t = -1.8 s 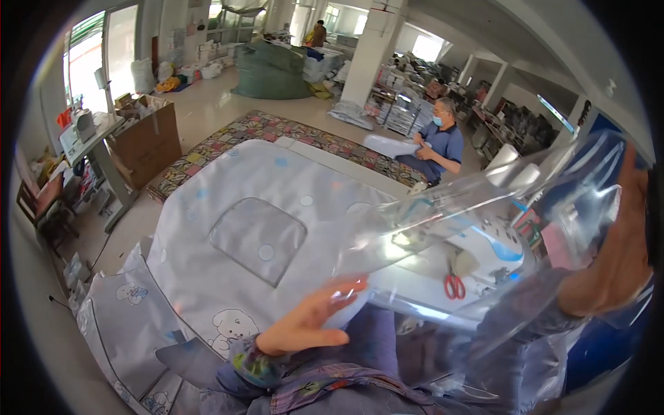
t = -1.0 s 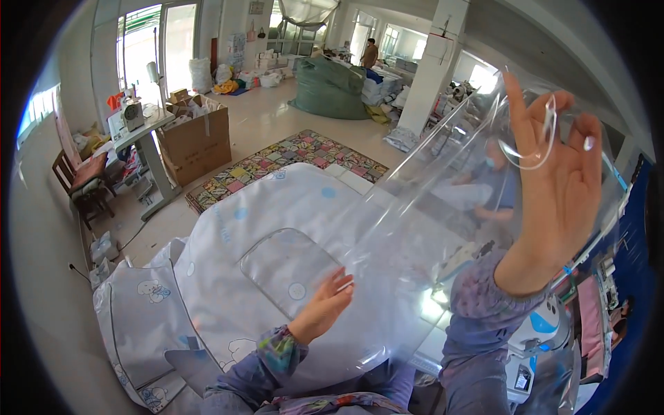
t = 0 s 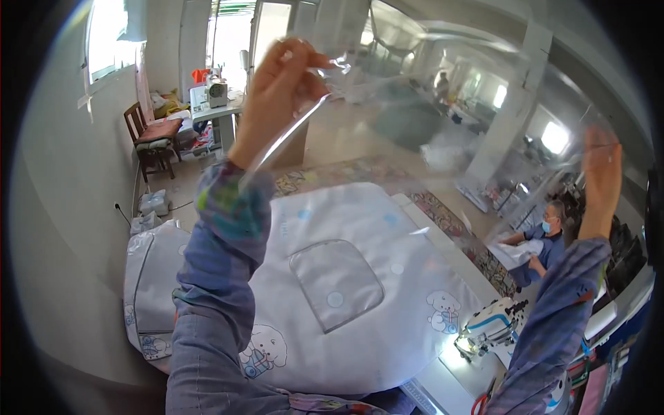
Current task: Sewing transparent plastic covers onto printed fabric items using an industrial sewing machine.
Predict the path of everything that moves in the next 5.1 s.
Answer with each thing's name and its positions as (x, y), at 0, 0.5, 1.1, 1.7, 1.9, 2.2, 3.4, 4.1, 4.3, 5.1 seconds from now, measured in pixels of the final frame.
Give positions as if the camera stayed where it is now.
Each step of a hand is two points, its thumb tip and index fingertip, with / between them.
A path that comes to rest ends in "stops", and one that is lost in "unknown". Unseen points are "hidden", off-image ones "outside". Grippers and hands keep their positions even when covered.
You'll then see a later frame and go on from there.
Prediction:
clear plastic sheet: (436, 130) (355, 289) (368, 284) (371, 280) (334, 285) (312, 295) (358, 312) (351, 310) stops
gray puppy-print fabric cover: (332, 285) (332, 285) (343, 285) (346, 284) (309, 296) (291, 309) (336, 317) (329, 315) stops
left hand: (301, 77)/(311, 73) (217, 286)/(217, 284) (442, 322)/(451, 308) (467, 309)/(467, 297) (443, 319)/(439, 309) (438, 333)/(437, 324) (443, 342)/(439, 338) (445, 337)/(443, 335) (445, 337)/(442, 335) (447, 333)/(445, 328)
right hand: (606, 148)/(599, 135) (425, 335)/(441, 319) (369, 390)/(410, 382) (366, 386)/(378, 372) (339, 407)/(348, 392) outside/(322, 407) (437, 355)/(448, 347) (437, 353)/(446, 344) (438, 353)/(447, 345) (474, 352)/(474, 355)

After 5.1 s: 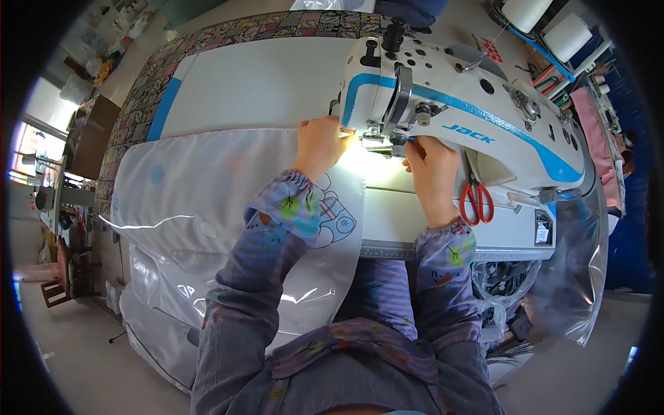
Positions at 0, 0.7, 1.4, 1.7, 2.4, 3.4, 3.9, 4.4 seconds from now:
clear plastic sheet: (223, 218) (231, 225) (231, 213) (232, 206) (204, 203) (210, 204) (210, 202) (237, 208)
gray puppy-print fabric cover: (213, 249) (214, 256) (217, 245) (219, 233) (189, 229) (204, 225) (204, 223) (226, 231)
red-handled scissors: (474, 193) (474, 193) (474, 193) (474, 193) (474, 193) (306, 177) (307, 180) (408, 236)
left hand: (351, 138)/(345, 133) (356, 204)/(355, 177) (360, 194)/(357, 169) (355, 181)/(351, 162) (313, 95)/(306, 96) (320, 210)/(313, 199) (320, 209)/(312, 200) (134, 226)/(123, 227)
right hand: (402, 145)/(406, 147) (327, 319)/(315, 313) (332, 293)/(327, 277) (332, 301)/(324, 273) (474, 217)/(478, 204) (307, 147)/(288, 177) (298, 157)/(294, 184) (398, 242)/(401, 221)

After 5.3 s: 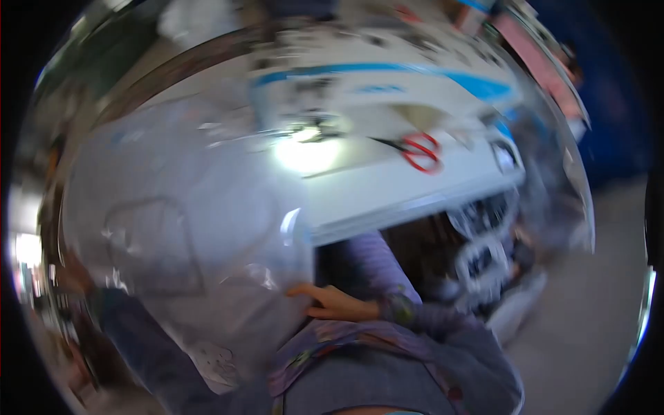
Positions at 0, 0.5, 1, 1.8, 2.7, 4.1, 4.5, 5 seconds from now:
clear plastic sheet: (187, 228) (211, 226) (202, 235) (186, 232) (193, 235) (200, 226) (186, 221) (196, 210)
gray puppy-print fabric cover: (171, 244) (195, 238) (191, 254) (179, 255) (185, 258) (194, 250) (175, 244) (187, 225)
dark gray strap: hidden hidden hidden (252, 215) (224, 208) (217, 187) (215, 164) (215, 164)
left hand: (62, 244)/(50, 251) (309, 238)/(302, 216) (282, 236)/(285, 220) (265, 193)/(263, 194) (301, 216)/(301, 188) (302, 183)/(299, 166) (227, 187)/(227, 180) (106, 291)/(108, 296)
right hand: (307, 314)/(294, 300) (483, 215)/(484, 218) (437, 184)/(436, 186) (307, 200)/(311, 200) (309, 182)/(314, 184) (322, 275)/(312, 231) (324, 253)/(309, 231) (319, 307)/(328, 313)

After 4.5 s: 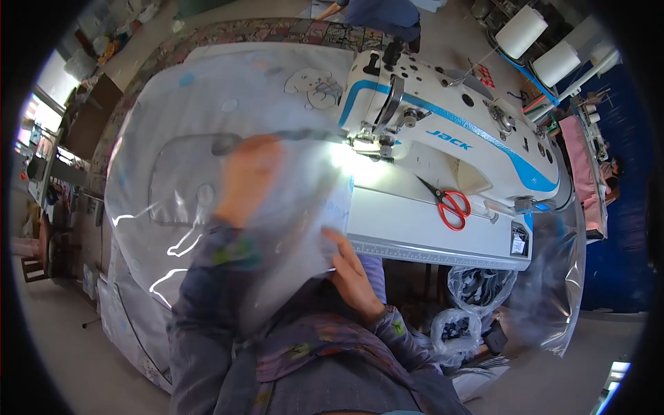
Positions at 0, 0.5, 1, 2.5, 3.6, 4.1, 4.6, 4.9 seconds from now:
clear plastic sheet: (218, 171) (224, 165) (225, 156) (216, 158) (222, 176) (226, 176) (232, 148) (235, 136)
gray puppy-print fabric cover: (197, 187) (210, 174) (211, 166) (202, 175) (204, 192) (209, 196) (214, 179) (217, 173)
left hand: (269, 158)/(272, 152) (101, 196)/(101, 202) (194, 241)/(197, 210) (281, 274)/(286, 247) (304, 285)/(316, 255) (319, 280)/(328, 251) (329, 242)/(338, 215) (336, 225)/(339, 207)
right hand: (330, 260)/(325, 233) (304, 306)/(309, 314) (277, 284)/(284, 288) (286, 310)/(280, 291) (285, 320)/(292, 277) (302, 322)/(306, 279) (310, 294)/(314, 252) (317, 269)/(316, 237)

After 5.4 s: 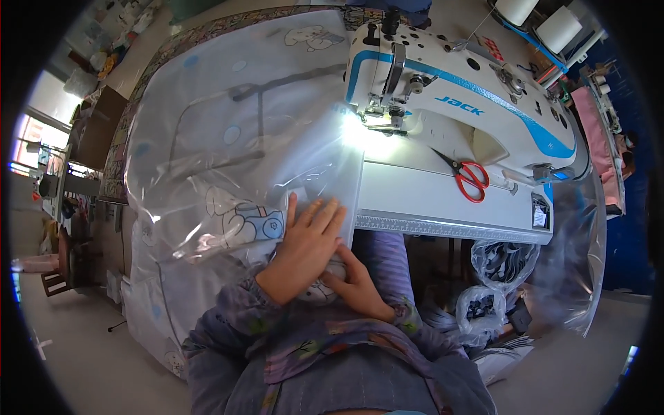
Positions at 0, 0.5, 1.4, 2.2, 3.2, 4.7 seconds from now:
clear plastic sheet: (244, 135) (243, 132) (240, 142) (240, 123) (236, 101) (218, 116)
gray puppy-print fabric cover: (233, 176) (236, 175) (230, 180) (236, 172) (236, 153) (227, 172)
left hand: (336, 240)/(342, 208) (347, 232)/(350, 208) (334, 248)/(339, 216) (354, 210)/(358, 182) (351, 155)/(357, 146) (348, 178)/(359, 149)
right hand: (319, 277)/(324, 241) (337, 265)/(339, 233) (323, 302)/(321, 261) (331, 277)/(325, 240) (345, 199)/(342, 168) (359, 246)/(361, 215)

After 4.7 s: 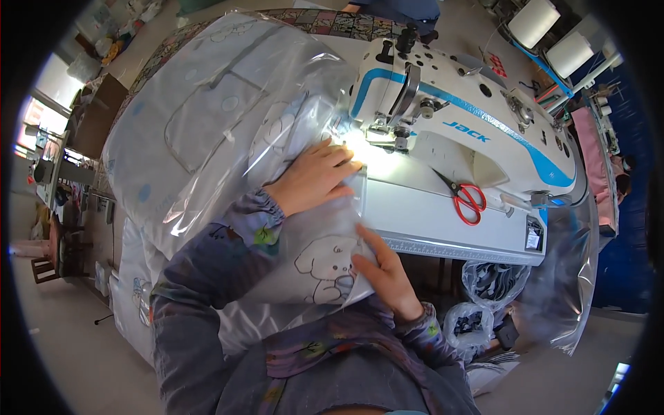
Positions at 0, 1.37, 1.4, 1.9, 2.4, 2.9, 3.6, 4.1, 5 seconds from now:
clear plastic sheet: (218, 119) (227, 116) (223, 114) (183, 85) (204, 108) (206, 122) stops
gray puppy-print fabric cover: (223, 176) (258, 182) (259, 182) (223, 157) (247, 169) (256, 196) (256, 196) (241, 204) (242, 185)
light gray ribbon strip: hidden hidden hidden hidden hidden (396, 302) (448, 233) (480, 237) (296, 157)
left hand: (346, 192)/(359, 164) (176, 100)/(177, 65) (165, 94)/(167, 60) (157, 131)/(135, 115) (188, 157)/(159, 130) (405, 300)/(422, 280) (445, 240)/(448, 233) (327, 236)/(346, 197) (337, 182)/(346, 161)
right hand: (353, 262)/(356, 230) (346, 259)/(353, 224) (347, 259)/(354, 224) (419, 309)/(414, 308) (430, 335)/(427, 342) (392, 322)/(391, 321) (463, 238)/(451, 229) (512, 255)/(510, 255) (352, 160)/(355, 166)

